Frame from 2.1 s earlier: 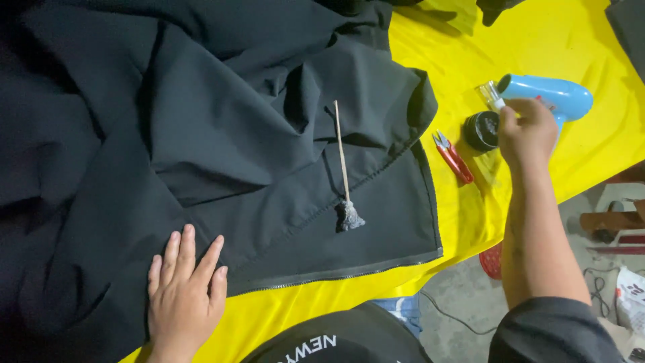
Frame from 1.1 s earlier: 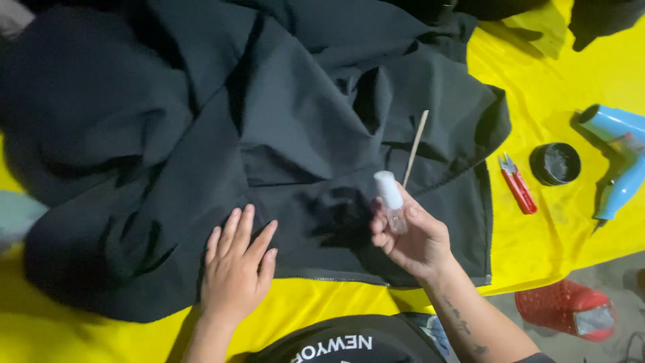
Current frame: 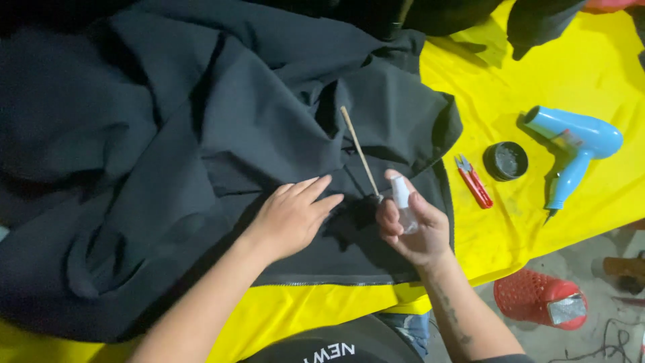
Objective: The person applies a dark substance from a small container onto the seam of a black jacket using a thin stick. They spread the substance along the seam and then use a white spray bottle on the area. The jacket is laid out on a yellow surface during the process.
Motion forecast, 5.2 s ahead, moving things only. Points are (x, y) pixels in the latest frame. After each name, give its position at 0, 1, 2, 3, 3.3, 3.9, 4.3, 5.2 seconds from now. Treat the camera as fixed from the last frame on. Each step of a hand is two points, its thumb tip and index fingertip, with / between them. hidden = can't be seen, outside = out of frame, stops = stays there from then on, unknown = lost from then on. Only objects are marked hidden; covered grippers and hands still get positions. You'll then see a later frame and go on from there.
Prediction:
small clear spray bottle with white top: (403, 204) (400, 204) (248, 274) (133, 338) outside (403, 205) (520, 144) (481, 167)
thin wooden stick with cloth tip: (363, 159) (363, 159) (363, 159) (363, 159) (363, 159) (363, 159) (363, 159) (427, 176)
left hand: (328, 212)/(339, 199) (344, 287)/(338, 240) outside (44, 347)/(10, 329) (45, 345)/(28, 328) (33, 352)/(20, 344) (200, 280)/(199, 270) (352, 203)/(353, 173)
right hand: (411, 193)/(389, 168) (388, 216)/(386, 186) (221, 295)/(206, 280) outside outside (384, 228)/(388, 188) (496, 136)/(512, 135) (407, 181)/(415, 180)

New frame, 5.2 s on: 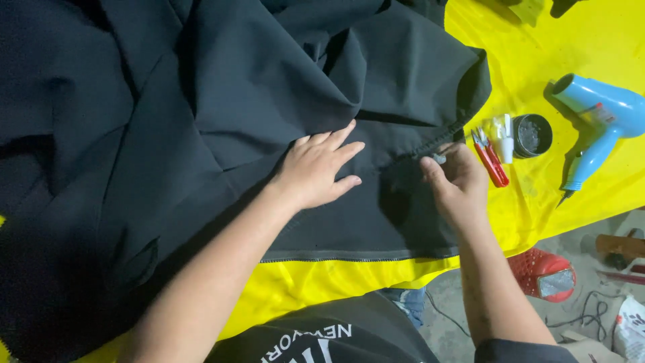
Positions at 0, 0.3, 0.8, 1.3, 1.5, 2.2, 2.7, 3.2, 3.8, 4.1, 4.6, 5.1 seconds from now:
thin wooden stick with cloth tip: (448, 153) (394, 163) (367, 186) (414, 172) (380, 170) (399, 160) (361, 166) (380, 188) (400, 144) (438, 70) (436, 89) (385, 148)
black zippered jacket: (207, 131) (207, 131) (207, 131) (207, 131) (207, 131) (207, 131) (207, 131) (207, 131) (207, 131) (231, 130) (247, 132) (262, 136)
left hand: (359, 180)/(362, 145) (339, 243)/(329, 200) (331, 258)/(319, 214) (326, 263)/(309, 215) (310, 277)/(295, 231) (306, 279)/(288, 229) (307, 278)/(288, 229) (308, 279)/(289, 231) (275, 250)/(285, 223) (275, 210)/(275, 171) (282, 257)/(277, 220) (287, 271)/(276, 232)
right hand: (424, 158)/(432, 156) (345, 186)/(348, 182) (327, 205)/(331, 201) (340, 195)/(346, 190) (325, 203)/(330, 199) (342, 195)/(355, 189) (312, 204)/(321, 197) (315, 214)/(321, 210) (361, 160)/(369, 148) (381, 103)/(386, 94) (401, 96)/(403, 97) (333, 184)/(337, 177)

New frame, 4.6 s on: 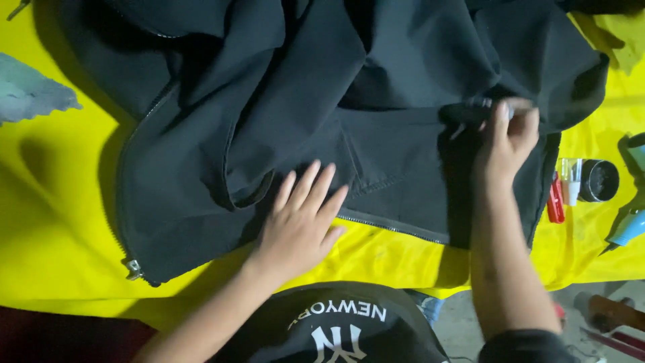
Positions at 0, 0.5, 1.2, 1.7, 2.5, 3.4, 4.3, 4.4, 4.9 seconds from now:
thin wooden stick with cloth tip: (539, 107) (473, 150) (493, 147) (476, 151) (497, 142) (462, 156) (562, 127) (529, 147) (569, 131)
left hand: (341, 228)/(348, 191) (341, 243)/(338, 203) stops
right hand: (503, 104)/(502, 106) (406, 171)/(414, 166) (417, 167)/(428, 168) (414, 170)/(425, 167) (425, 165)/(439, 161) (396, 180)/(406, 176) (489, 141)/(508, 137) (456, 158)/(466, 153) (501, 144)/(516, 138)

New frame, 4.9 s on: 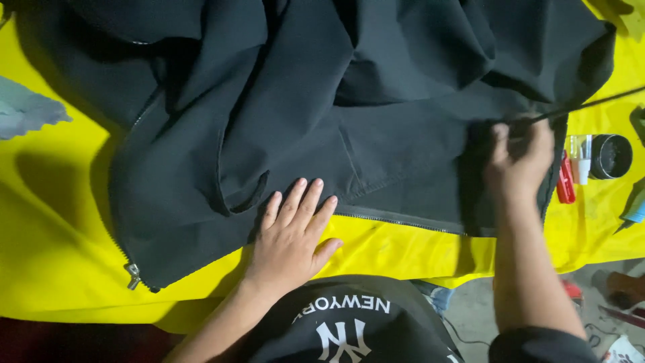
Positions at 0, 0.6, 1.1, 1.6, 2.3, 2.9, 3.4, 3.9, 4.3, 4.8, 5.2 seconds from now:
thin wooden stick with cloth tip: (574, 108) (533, 139) (536, 129) (552, 130) (567, 36) (302, 220) (400, 147) (446, 111) (458, 113) (465, 117) (343, 183)
black zippered jacket: (335, 103) (335, 103) (335, 103) (335, 103) (353, 89) (344, 96) (344, 96) (344, 96) (350, 85) (352, 84) (356, 92)
left hand: (343, 245)/(338, 199) (342, 242)/(339, 201) (341, 243)/(339, 202) (334, 238)/(339, 198) (335, 218)/(338, 176) (289, 270)/(273, 244) (290, 270)/(275, 230) (292, 272)/(277, 230) (301, 189)/(305, 159) (306, 221)/(297, 157) (255, 243)/(245, 210)
right hand: (502, 128)/(519, 120) (447, 159)/(459, 159) (441, 157)/(458, 155) (461, 143)/(471, 137) (502, 59)/(504, 63) (266, 242)/(270, 231) (340, 194)/(346, 186) (383, 172)/(384, 166) (383, 174)/(389, 159) (389, 173)/(391, 161) (282, 234)/(288, 218)

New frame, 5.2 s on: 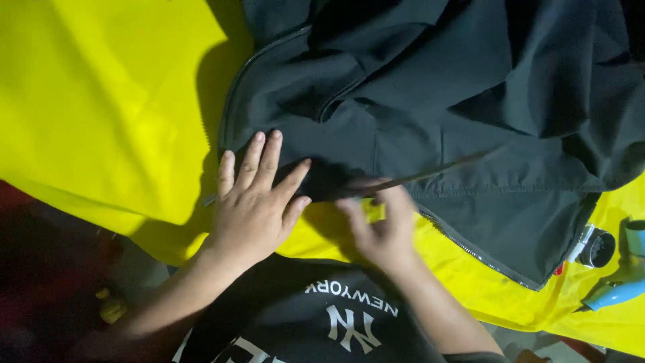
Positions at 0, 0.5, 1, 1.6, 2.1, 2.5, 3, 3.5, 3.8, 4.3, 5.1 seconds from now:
thin wooden stick with cloth tip: (418, 175) (485, 163) (460, 185) (460, 198) (308, 195) (418, 173) (427, 184) (279, 215) (350, 172) (398, 176) (367, 172)
left hand: (308, 199)/(307, 163) (306, 203)/(306, 163) (305, 205)/(307, 163) (238, 195)/(248, 181) (243, 209)/(245, 187) (254, 213)/(251, 189) (253, 208)/(243, 193) (248, 210)/(246, 206) (249, 209)/(247, 207) (257, 209)/(247, 206) (251, 213)/(244, 201)
right hand: (335, 201)/(348, 187) (397, 187)/(407, 182) (386, 197)/(393, 193) (378, 208)/(386, 205) (268, 214)/(276, 206) (348, 199)/(358, 196) (366, 191)/(369, 192) (276, 209)/(277, 203) (320, 203)/(328, 199) (371, 190)/(375, 187) (309, 207)/(317, 200)

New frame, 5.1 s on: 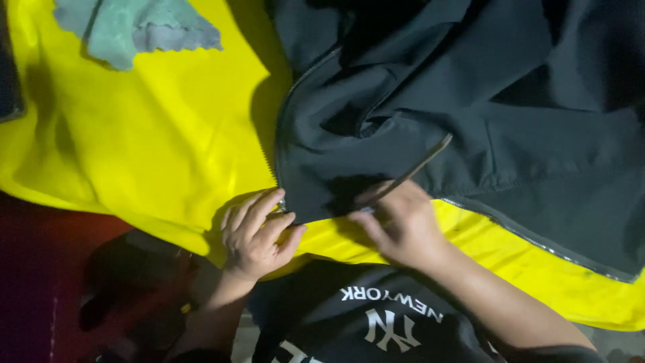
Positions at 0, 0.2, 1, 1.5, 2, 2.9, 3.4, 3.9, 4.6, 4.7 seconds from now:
thin wooden stick with cloth tip: (405, 175) (305, 219) (401, 203) (440, 196) (570, 159) (485, 157) outside outside (629, 178) (517, 178)
left hand: (302, 225)/(295, 215) (301, 226)/(294, 216) (349, 243)/(342, 214) (391, 252)/(383, 215) (388, 251)/(382, 208) (382, 251)/(378, 209) (372, 256)/(368, 211) (364, 244)/(355, 214) (456, 226)/(457, 199) (446, 225)/(451, 199)
right hand: (354, 215)/(360, 207) (308, 222)/(316, 215) (371, 210)/(380, 205) (390, 205)/(395, 203) (482, 185)/(498, 176) (444, 190)/(458, 188) (574, 186)/(576, 182) (597, 203)/(603, 202) (524, 193)/(539, 186) (459, 204)/(479, 200)

